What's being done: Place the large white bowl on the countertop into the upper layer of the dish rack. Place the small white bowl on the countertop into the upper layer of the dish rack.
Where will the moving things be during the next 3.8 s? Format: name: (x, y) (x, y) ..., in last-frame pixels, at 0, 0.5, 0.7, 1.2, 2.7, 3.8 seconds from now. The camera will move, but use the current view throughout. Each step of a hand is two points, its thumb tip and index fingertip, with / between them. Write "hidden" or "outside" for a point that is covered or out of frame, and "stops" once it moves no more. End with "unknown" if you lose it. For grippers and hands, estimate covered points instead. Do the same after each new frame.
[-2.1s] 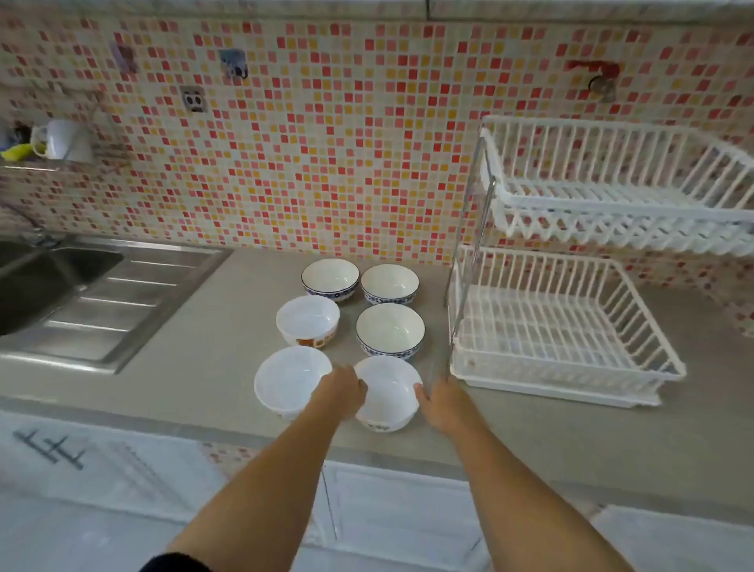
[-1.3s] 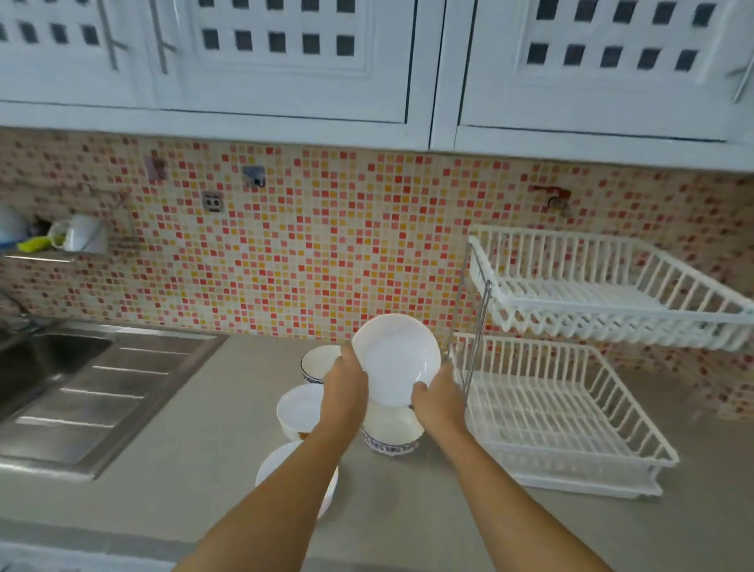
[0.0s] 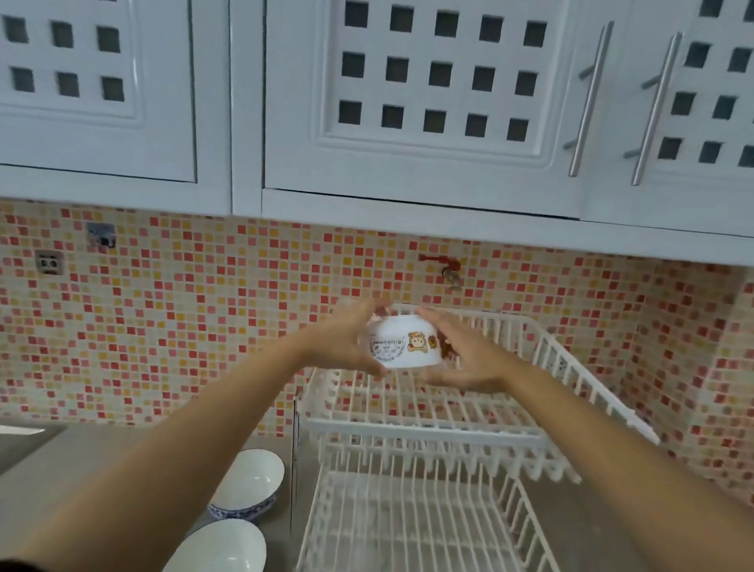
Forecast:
large white bowl with cartoon print: (404, 343) (396, 371) (396, 370) (387, 371) stops
small white bowl with colorful cartoon print: outside outside outside outside (75, 421) (389, 303)
left hand: (388, 373)/(394, 307) (373, 387)/(388, 347) (369, 388)/(387, 349) (284, 318)/(292, 291) outside (373, 307)/(365, 280)
right hand: (413, 376)/(413, 307) (405, 406)/(402, 346) (407, 407)/(401, 344) (323, 315)/(339, 282) (120, 427)/(144, 401) (404, 324)/(417, 279)

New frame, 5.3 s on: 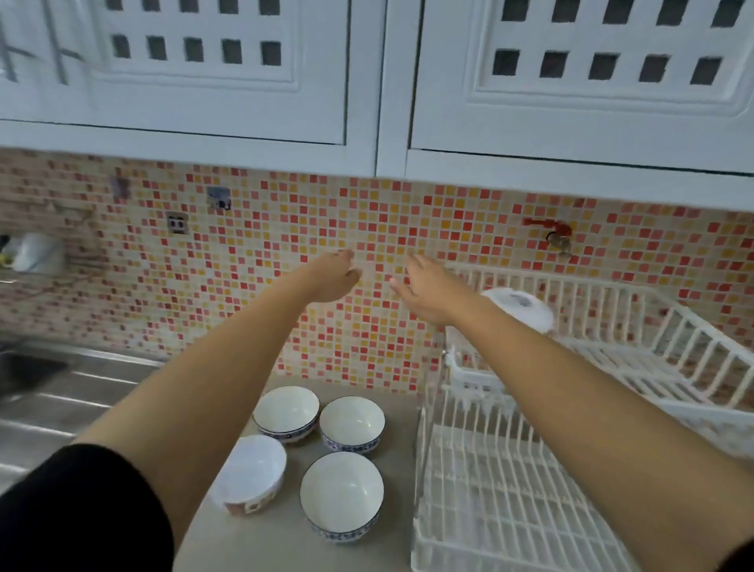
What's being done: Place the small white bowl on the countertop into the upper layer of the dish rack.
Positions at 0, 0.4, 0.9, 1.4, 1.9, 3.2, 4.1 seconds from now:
small white bowl with brown print: (249, 474) (249, 474) (244, 475) (240, 391) (363, 264) (524, 321) (530, 333)
left hand: (360, 268)/(348, 244) (240, 390)/(229, 380) (208, 488)/(202, 464) (211, 386)/(209, 370) (330, 246)/(325, 221) (535, 361)/(512, 294) (530, 369)/(519, 277)
right hand: (392, 278)/(406, 248) (273, 400)/(294, 384) (275, 476)/(289, 451) (268, 398)/(284, 366) (417, 248)/(412, 215) (552, 363)/(537, 306) (559, 380)/(554, 281)

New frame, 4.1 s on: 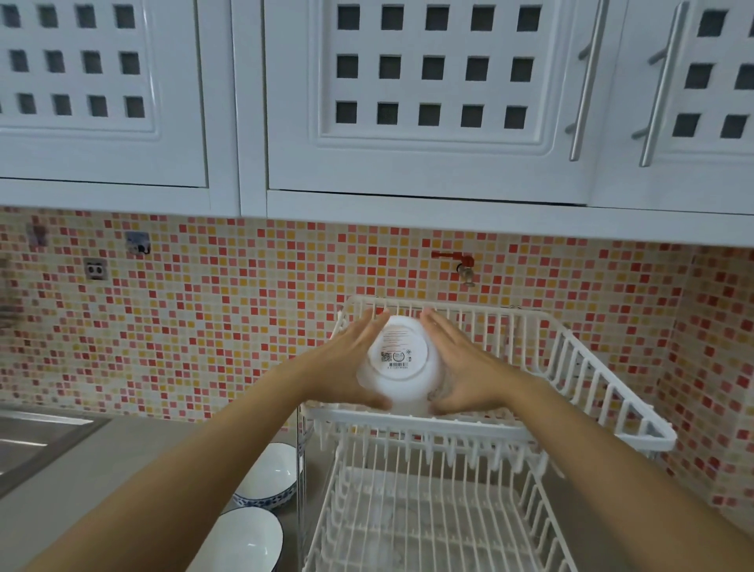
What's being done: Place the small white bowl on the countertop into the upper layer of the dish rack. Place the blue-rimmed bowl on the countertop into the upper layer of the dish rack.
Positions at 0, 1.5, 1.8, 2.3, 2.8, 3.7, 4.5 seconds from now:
blue-rimmed floral bowl: (239, 543) (238, 561) (222, 493) (201, 334) (385, 272) (538, 325) (520, 370)
left hand: (392, 399)/(387, 306) (193, 571)/(196, 557) (170, 491)/(184, 480) (149, 328)/(165, 307) (342, 251)/(342, 206) (503, 340)/(525, 273) (499, 397)/(498, 349)
right hand: (426, 409)/(421, 309) outside/(292, 566) (256, 510)/(265, 498) (232, 331)/(253, 315) (449, 270)/(445, 245) (573, 371)/(552, 293) (545, 410)/(520, 339)

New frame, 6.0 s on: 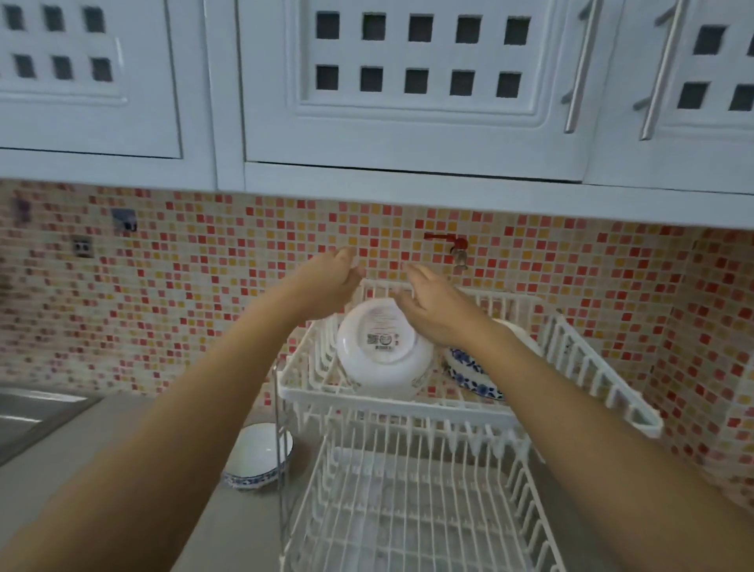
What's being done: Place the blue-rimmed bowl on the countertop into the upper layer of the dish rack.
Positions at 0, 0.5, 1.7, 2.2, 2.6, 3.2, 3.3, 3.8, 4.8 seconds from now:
blue-rimmed bowl with dark patterned band: (181, 446) (181, 446) (165, 424) (150, 336) (149, 293) (373, 261) (428, 271) (518, 312) (503, 346)
left hand: (355, 264)/(347, 242) (158, 293)/(157, 278) (125, 443)/(136, 440) (114, 325)/(117, 309) (108, 272)/(127, 242) (341, 311)/(348, 211) (403, 318)/(404, 211) (521, 347)/(507, 283) (507, 384)/(490, 326)
right hand: (383, 286)/(395, 260) (196, 306)/(222, 287) (163, 451)/(158, 452) (188, 342)/(204, 313) (191, 297)/(196, 252) (433, 272)/(416, 210) (468, 278)/(460, 221) (530, 364)/(541, 270) (528, 395)/(518, 321)

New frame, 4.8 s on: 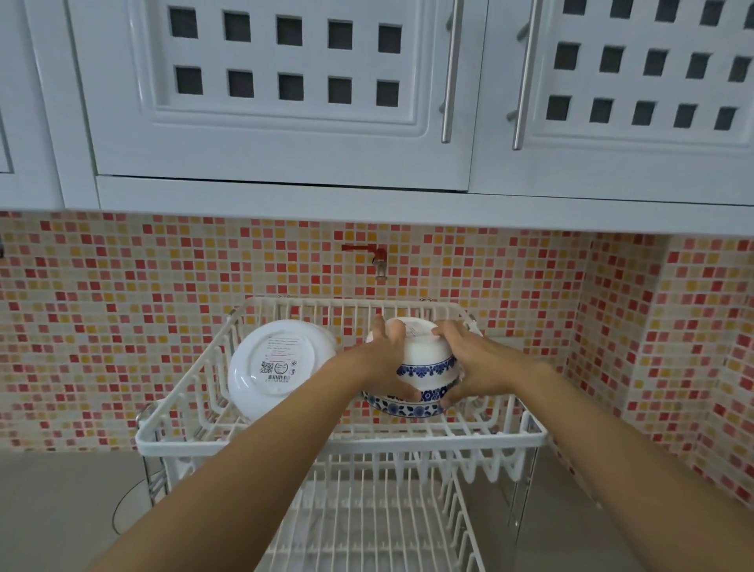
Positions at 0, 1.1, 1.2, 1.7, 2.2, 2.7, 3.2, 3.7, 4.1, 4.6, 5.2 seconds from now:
blue-rimmed bowl with dark patterned band: (415, 359) (396, 367) (396, 367) (396, 367) (396, 367) (396, 367) (396, 367) (396, 367) (396, 367) hidden hidden
blue-rimmed floral bowl: (131, 511) (131, 511) (131, 511) (131, 511) (157, 499) (58, 413) outside (306, 283) (418, 336) (426, 365) (424, 367)
left hand: (417, 399)/(402, 339) (21, 372)/(18, 354) (33, 403)/(31, 388) (119, 508)/(105, 511) (109, 528)/(124, 516) (3, 427)/(22, 404) outside (261, 308)/(297, 236) (414, 400)/(409, 308) (412, 425)/(413, 306) (409, 411)/(396, 298)
right hand: (438, 409)/(429, 331) (83, 362)/(132, 332) (104, 398)/(153, 369) (174, 496)/(215, 484) (173, 518)/(186, 524) (109, 420)/(127, 400) (73, 298)/(70, 231) (384, 293)/(375, 236) (438, 392)/(453, 278) (438, 426)/(438, 309) (431, 428)/(441, 310)

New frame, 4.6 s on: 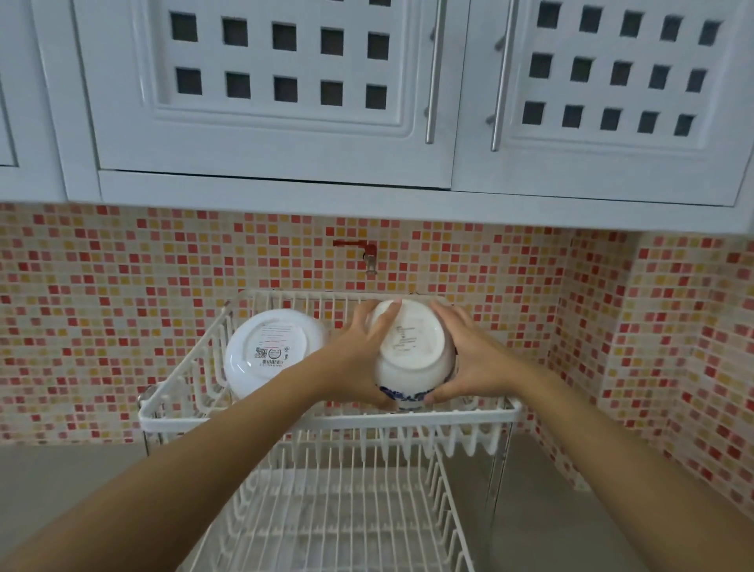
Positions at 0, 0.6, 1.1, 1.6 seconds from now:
blue-rimmed floral bowl: (411, 350) (409, 352) (392, 352) (392, 352)
left hand: (398, 406)/(400, 295) (395, 392)/(383, 288) (300, 390)/(291, 300) (302, 369)/(284, 284)
right hand: (421, 406)/(423, 299) (415, 407)/(426, 300) (392, 396)/(407, 290) (380, 370)/(407, 283)

